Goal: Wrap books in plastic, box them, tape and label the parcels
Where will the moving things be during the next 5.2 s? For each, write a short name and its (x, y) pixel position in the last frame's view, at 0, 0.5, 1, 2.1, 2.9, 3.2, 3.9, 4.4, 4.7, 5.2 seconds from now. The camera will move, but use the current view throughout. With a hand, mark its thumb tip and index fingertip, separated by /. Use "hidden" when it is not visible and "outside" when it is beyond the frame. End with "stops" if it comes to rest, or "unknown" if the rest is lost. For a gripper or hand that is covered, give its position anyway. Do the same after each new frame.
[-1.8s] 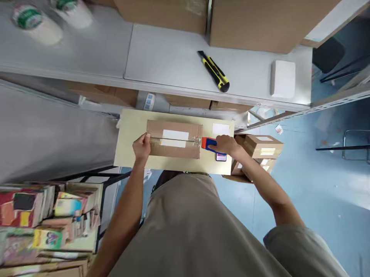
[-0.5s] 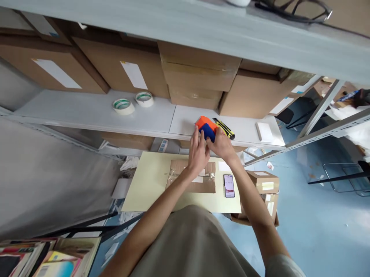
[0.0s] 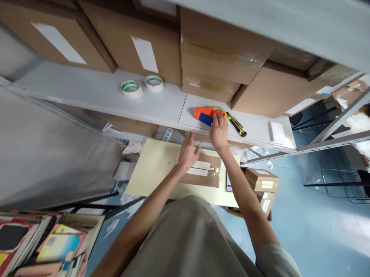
left hand: (198, 145)/(193, 132) (180, 170)/(178, 166) (179, 164)/(179, 165) (173, 188)/(174, 185) (166, 170)/(168, 158) (169, 161)/(170, 151) (229, 170)/(227, 162) (226, 167)/(223, 161) (233, 160)/(231, 160) (226, 155)/(225, 157)
right hand: (213, 126)/(214, 114) (213, 174)/(220, 170) (220, 168)/(219, 170) (213, 192)/(213, 195) (221, 192)/(220, 191) (230, 180)/(228, 179) (231, 164)/(235, 164) (236, 163)/(234, 165) (236, 162)/(234, 165) (228, 160)/(227, 163)

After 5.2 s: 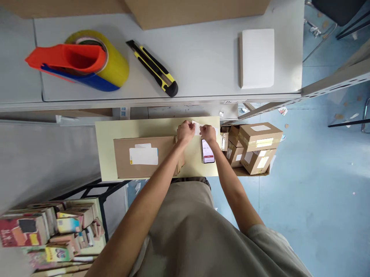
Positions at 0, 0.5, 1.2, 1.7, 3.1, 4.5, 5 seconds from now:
white adhesive label: (196, 129) (195, 129) (194, 129) (192, 130) (104, 196) (3, 211) (24, 201)
left hand: (193, 124)/(193, 126) (185, 124)/(186, 126) (186, 123)/(187, 126) (186, 124)/(185, 128) (77, 196)/(96, 187) (20, 210)/(9, 189) unknown
right hand: (201, 128)/(200, 132) (200, 125)/(200, 130) (199, 125)/(199, 131) (198, 125)/(199, 131) (126, 196)/(137, 192) (20, 208)/(16, 212) (42, 200)/(49, 203)

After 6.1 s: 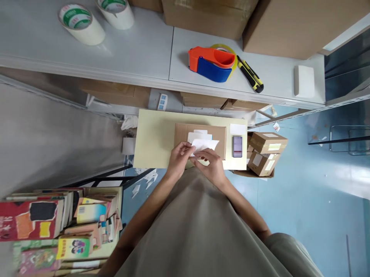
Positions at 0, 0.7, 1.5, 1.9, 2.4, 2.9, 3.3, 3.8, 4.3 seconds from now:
white adhesive label: (203, 145) (207, 148) (201, 148) (200, 140) (200, 140) (199, 140) (196, 140) stops
left hand: (197, 147)/(190, 148) (201, 147)/(194, 150) (190, 145)/(187, 147) (188, 137)/(188, 139) (189, 137)/(189, 138) (188, 137)/(188, 138) (188, 137)/(188, 138) (188, 138)/(189, 138) (187, 145)/(184, 136)
right hand: (193, 159)/(192, 157) (219, 148)/(216, 150) (213, 150)/(213, 154) (211, 141)/(211, 145) (211, 142)/(211, 145) (208, 139)/(208, 142) (198, 141)/(199, 143) (192, 140)/(195, 141) (190, 139)/(194, 141)

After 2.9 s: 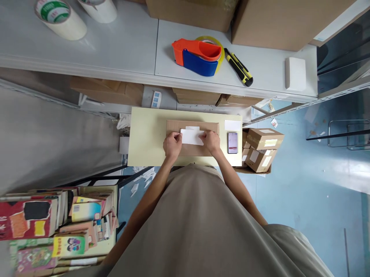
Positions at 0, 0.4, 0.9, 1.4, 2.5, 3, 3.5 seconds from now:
taped cardboard box: (193, 138) (193, 138) (193, 138) (193, 138) (193, 140) (192, 149) (191, 153)
left hand: (181, 134)/(181, 135) (181, 134)/(181, 135) (181, 135)/(181, 136) (180, 142)/(176, 133) (168, 158)/(170, 150) (168, 147)/(169, 148) (170, 155)/(171, 156)
right hand: (201, 136)/(202, 139) (191, 138)/(192, 140) (185, 137)/(188, 138) (183, 136)/(187, 138) (213, 155)/(213, 153) (215, 148)/(216, 155) unknown

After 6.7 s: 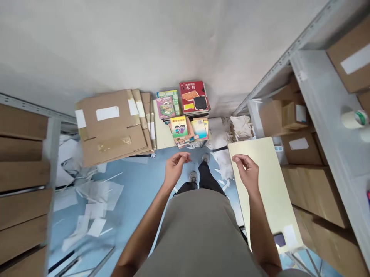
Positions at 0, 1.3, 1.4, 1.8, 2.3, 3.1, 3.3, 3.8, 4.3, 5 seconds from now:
red book: (194, 97) (192, 98) (191, 94) (213, 106) (253, 153) (295, 191) (294, 189) (290, 187) (296, 190) (291, 187)
left hand: (188, 153)/(190, 156) (186, 103)/(184, 105) (187, 99)/(184, 102) (196, 107)/(196, 110) (239, 143)/(237, 145) (300, 191)/(288, 185) (301, 191)/(288, 184) (285, 202)/(288, 193) (300, 187)/(289, 184) (291, 191)/(290, 177)
right hand: (236, 157)/(234, 158) (200, 105)/(201, 105) unknown

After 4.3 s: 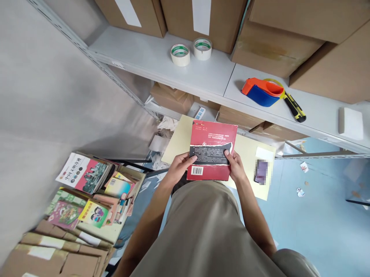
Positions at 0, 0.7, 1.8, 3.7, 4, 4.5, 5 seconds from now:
red book: (212, 151) (210, 149) (211, 158) (223, 149) (196, 152) (186, 144) (189, 135)
left hand: (198, 157)/(201, 154) (206, 159)/(201, 145) (193, 153)/(192, 151) (220, 167)/(228, 161) (189, 147)/(189, 146) (178, 142)/(180, 140) (177, 139)/(181, 135)
right hand: (226, 150)/(219, 149) (220, 150)/(216, 148) (227, 158)/(223, 149) unknown

